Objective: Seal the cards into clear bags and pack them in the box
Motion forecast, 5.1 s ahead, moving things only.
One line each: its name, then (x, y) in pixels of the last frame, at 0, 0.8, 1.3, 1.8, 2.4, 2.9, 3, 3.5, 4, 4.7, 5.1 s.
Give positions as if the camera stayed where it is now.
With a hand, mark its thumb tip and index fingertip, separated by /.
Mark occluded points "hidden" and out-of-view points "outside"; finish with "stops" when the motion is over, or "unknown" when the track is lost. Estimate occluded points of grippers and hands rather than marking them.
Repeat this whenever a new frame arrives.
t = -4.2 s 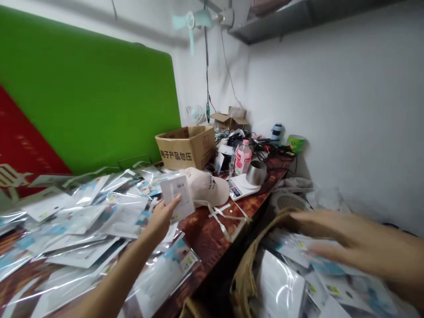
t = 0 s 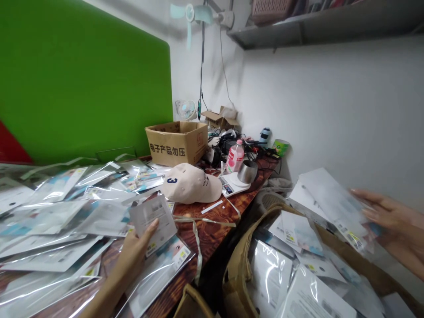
white printed card in clear bag: (153, 223) (154, 223) (154, 222) (155, 222) (156, 223) (93, 214) (73, 216) outside hidden hidden hidden
white and blue card in clear bag: (338, 208) (336, 214) (327, 244) (232, 143) hidden hidden hidden hidden hidden hidden hidden
left hand: (162, 218)/(161, 219) (163, 218)/(161, 221) (161, 220)/(160, 221) (159, 219)/(162, 220) (158, 222)/(164, 223) (98, 207)/(108, 205) (84, 207)/(96, 204) outside unknown
right hand: (358, 212)/(351, 195) (359, 217)/(350, 200) (337, 239)/(337, 237) (236, 145)/(241, 139) (182, 243)/(169, 210) (185, 205)/(193, 212) (181, 192)/(188, 198) (121, 250)/(127, 245) unknown

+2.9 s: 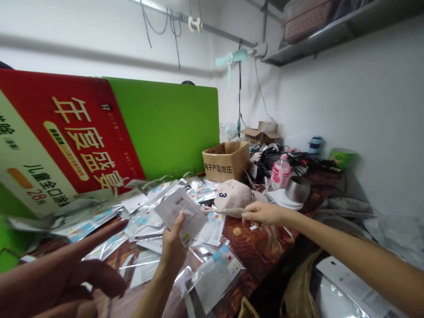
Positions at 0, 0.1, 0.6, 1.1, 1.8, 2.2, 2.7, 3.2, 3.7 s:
white printed card in clear bag: (182, 215) (172, 214) (172, 305) outside hidden hidden hidden hidden hidden
white adhesive backing strip: hidden hidden hidden outside hidden hidden (218, 310) hidden hidden
left hand: (185, 210)/(187, 209) (178, 209)/(181, 208) (170, 306)/(179, 290) outside unknown
right hand: (238, 217)/(244, 224) (234, 205)/(239, 211) (203, 243)/(204, 241) outside unknown

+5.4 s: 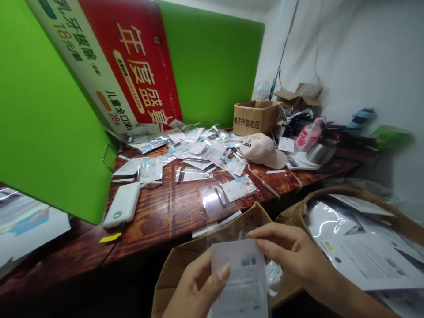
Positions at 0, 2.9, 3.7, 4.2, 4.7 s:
white and blue card in clear bag: hidden (409, 105) (283, 144) stops
white card in clear self-seal bag: (195, 175) (195, 175) (195, 175) (187, 174) (180, 187)
right hand: (253, 242)/(243, 242) (331, 224)/(315, 212) (264, 273)/(251, 260) (194, 183)/(194, 178) (188, 177)/(178, 173)

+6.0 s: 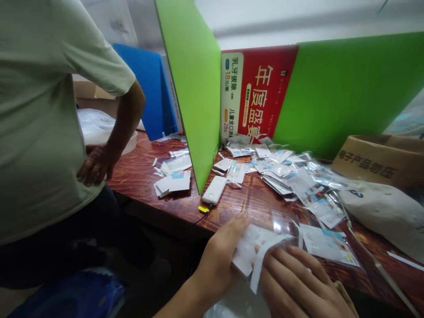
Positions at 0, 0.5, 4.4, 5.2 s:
white card in clear self-seal bag: (258, 249) (268, 268) hidden hidden
white and blue card in clear self-seal bag: (329, 245) (329, 245) (338, 241) (300, 282)
white adhesive backing strip: (260, 263) (293, 284) hidden hidden
left hand: (246, 248)/(250, 221) (236, 256)/(256, 228) (306, 222)/(300, 215) (285, 272)/(308, 252)
right hand: (277, 290)/(258, 277) (266, 288)/(247, 264) (319, 244)/(320, 232) outside/(338, 302)

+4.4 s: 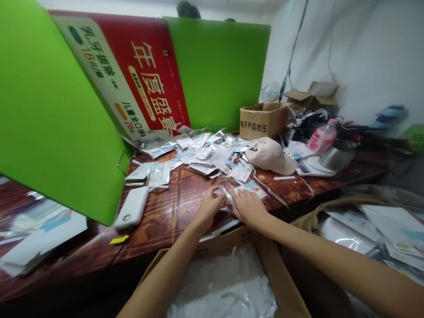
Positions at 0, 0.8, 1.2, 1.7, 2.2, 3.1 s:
white and blue card in clear self-seal bag: (246, 192) (195, 252) (188, 286) outside (160, 309) outside
white adhesive backing strip: hidden (220, 258) (229, 225) (173, 253) (232, 206) hidden
left hand: (224, 190)/(221, 187) (195, 253)/(204, 224) (208, 280)/(212, 237) (183, 273)/(199, 256) (157, 286)/(167, 259) unknown
right hand: (230, 204)/(231, 194) (228, 278)/(201, 261) (216, 277)/(193, 275) (188, 259)/(173, 247) (235, 191)/(232, 195) (218, 268)/(208, 277)

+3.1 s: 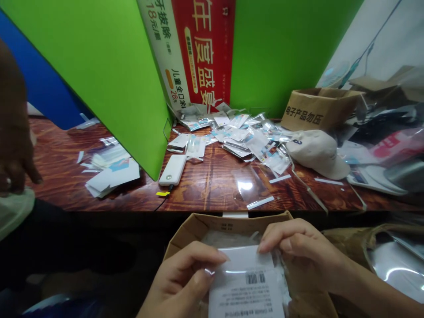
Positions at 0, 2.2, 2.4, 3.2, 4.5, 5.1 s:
white card in clear self-seal bag: (278, 165) (283, 158) (282, 155) (238, 225) (245, 256) (216, 259)
white adhesive backing strip: hidden hidden hidden (240, 244) (230, 211) (296, 202)
right hand: (273, 250)/(260, 254) (266, 161)/(269, 160) (269, 155)/(268, 161) (306, 255)/(288, 247) (246, 220)/(235, 206) (289, 178)/(283, 183)

